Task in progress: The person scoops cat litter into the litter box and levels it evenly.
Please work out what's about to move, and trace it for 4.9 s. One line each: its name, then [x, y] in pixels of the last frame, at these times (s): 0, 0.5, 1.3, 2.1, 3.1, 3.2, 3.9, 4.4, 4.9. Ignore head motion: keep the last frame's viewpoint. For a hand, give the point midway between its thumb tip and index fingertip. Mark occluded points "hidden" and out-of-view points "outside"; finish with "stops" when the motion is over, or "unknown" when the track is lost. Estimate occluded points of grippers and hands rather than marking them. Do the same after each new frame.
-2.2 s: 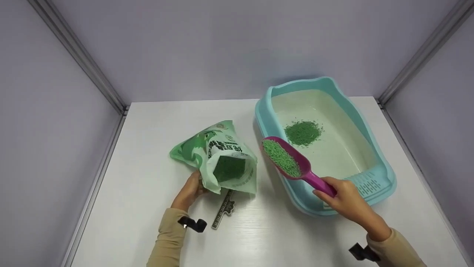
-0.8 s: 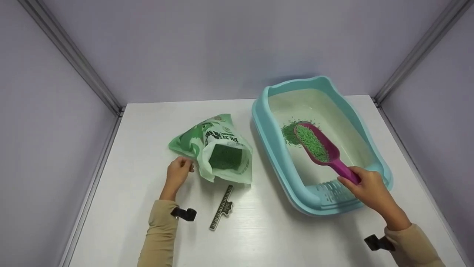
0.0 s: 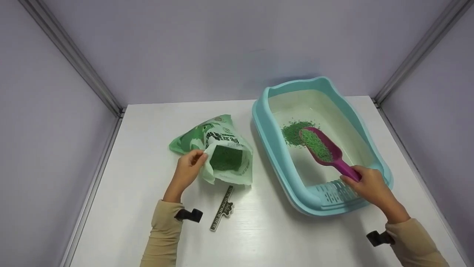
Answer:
magenta plastic scoop: [326, 151] [325, 151] [321, 152] [318, 154] [338, 148] [339, 147] [336, 151] [330, 155] [329, 152]
right hand: [344, 174] [343, 171] [338, 170] [335, 165] [353, 158] [355, 157] [353, 161] [351, 165] [348, 164]

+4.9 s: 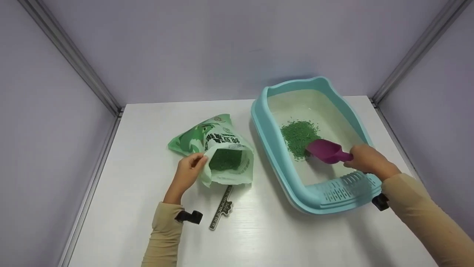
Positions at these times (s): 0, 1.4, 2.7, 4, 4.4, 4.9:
magenta plastic scoop: [328, 152] [323, 153] [306, 153] [285, 163] [278, 168] [270, 171]
right hand: [346, 164] [347, 172] [335, 175] [311, 180] [305, 184] [298, 187]

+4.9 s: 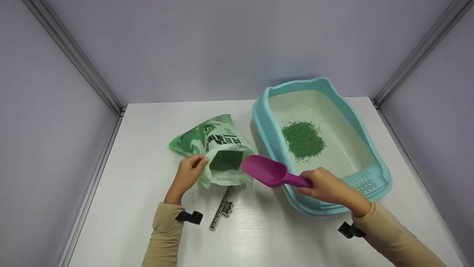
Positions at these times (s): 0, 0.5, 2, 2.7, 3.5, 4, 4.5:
magenta plastic scoop: [271, 173] [263, 175] [249, 175] [248, 177] [250, 176] [247, 174] [242, 173]
right hand: [299, 188] [291, 190] [272, 189] [270, 191] [270, 187] [265, 185] [259, 187]

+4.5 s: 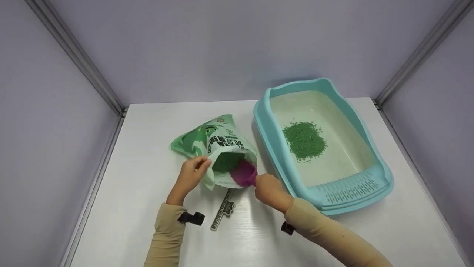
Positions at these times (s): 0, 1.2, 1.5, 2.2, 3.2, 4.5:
right hand: [261, 188] [251, 187] [254, 188] [256, 193] [261, 197] [268, 204]

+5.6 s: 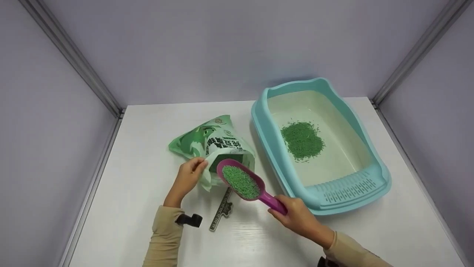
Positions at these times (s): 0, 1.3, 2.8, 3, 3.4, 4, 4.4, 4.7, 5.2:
magenta plastic scoop: [247, 183] [254, 177] [276, 160] [282, 155] [290, 149] [299, 144] [304, 140] [307, 137] [307, 136]
right hand: [271, 204] [285, 200] [302, 185] [306, 181] [313, 176] [321, 170] [326, 166] [327, 162] [327, 159]

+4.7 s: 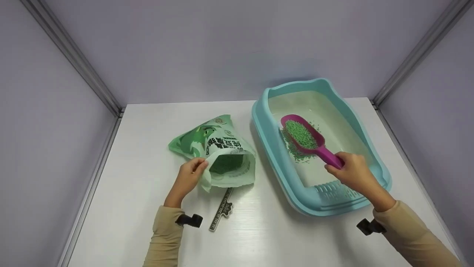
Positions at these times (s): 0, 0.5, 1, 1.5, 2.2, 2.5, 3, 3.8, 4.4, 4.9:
magenta plastic scoop: [308, 138] [308, 137] [308, 134] [306, 136] [302, 140] [302, 141] [301, 143] [302, 143] [306, 148] [311, 156]
right hand: [328, 163] [328, 160] [326, 155] [323, 155] [318, 154] [317, 154] [316, 154] [315, 153] [320, 157] [327, 163]

